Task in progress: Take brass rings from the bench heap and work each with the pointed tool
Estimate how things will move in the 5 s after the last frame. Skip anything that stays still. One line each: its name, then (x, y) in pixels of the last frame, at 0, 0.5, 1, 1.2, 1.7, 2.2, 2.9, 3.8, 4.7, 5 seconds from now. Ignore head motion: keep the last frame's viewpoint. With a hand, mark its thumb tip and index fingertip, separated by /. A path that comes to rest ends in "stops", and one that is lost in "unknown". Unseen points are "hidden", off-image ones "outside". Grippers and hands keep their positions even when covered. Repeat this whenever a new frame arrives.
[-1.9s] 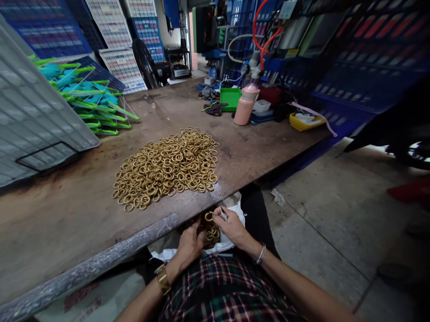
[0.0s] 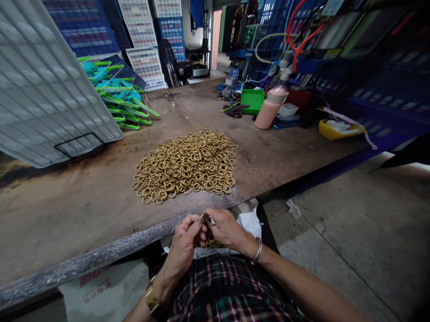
small pointed metal tool: (210, 220) (205, 223) (206, 224) (216, 204) (220, 190) (207, 208) (207, 202) (204, 208) (199, 217) (199, 218)
brass ring: (203, 218) (201, 218) (202, 218) (214, 232) (199, 227) hidden hidden hidden hidden hidden
left hand: (201, 220)/(204, 226) (200, 220)/(204, 224) (203, 220)/(203, 229) (213, 232)/(215, 241) (199, 220)/(203, 223) (197, 207)/(197, 212) (192, 210)/(195, 217) (193, 214)/(196, 219) (193, 214)/(194, 221) (193, 215)/(194, 225)
right hand: (209, 221)/(205, 224) (209, 224)/(203, 221) (208, 219)/(206, 216) (222, 206)/(216, 202) (224, 192)/(220, 187) (207, 208)/(202, 207) (198, 200)/(203, 213) (196, 207)/(196, 214) (204, 217)/(197, 214) (203, 219)/(197, 215)

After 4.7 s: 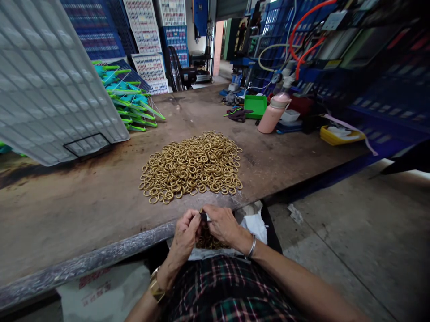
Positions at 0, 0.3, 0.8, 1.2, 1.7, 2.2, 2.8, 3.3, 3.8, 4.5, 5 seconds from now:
small pointed metal tool: (205, 217) (206, 219) (218, 190) (218, 186) (211, 195) (209, 201) (207, 204) (202, 212) (203, 206) (216, 189) (207, 204)
brass ring: (201, 214) (202, 214) (193, 226) (193, 223) hidden hidden hidden hidden hidden hidden hidden
brass ring: hidden hidden hidden hidden (202, 204) (199, 207) (198, 210) (197, 211) (201, 215) (191, 224) hidden
left hand: (201, 213)/(202, 221) (202, 214)/(202, 225) (196, 211)/(199, 218) (195, 208)/(195, 213) (197, 208)/(201, 199) (197, 210)/(201, 211) (196, 210)/(198, 219) (195, 210)/(196, 216) (202, 216)/(201, 226) (194, 207)/(195, 214) (196, 208)/(197, 209)
right hand: (210, 218)/(203, 215) (209, 219)/(203, 216) (221, 191)/(218, 184) (219, 188)/(215, 185) (204, 202)/(200, 201) (201, 203)/(202, 207) (199, 206)/(200, 214) (206, 215)/(201, 216) (209, 211)/(203, 209) (218, 190)/(213, 187) (199, 204)/(203, 215)

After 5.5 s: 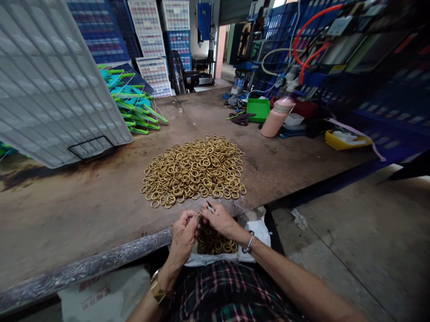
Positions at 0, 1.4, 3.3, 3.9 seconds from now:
small pointed metal tool: (210, 207) (202, 218) (204, 198) (204, 200)
right hand: (201, 208)/(203, 217) (208, 220)/(202, 217) (199, 197)/(198, 202) (197, 202)/(199, 208)

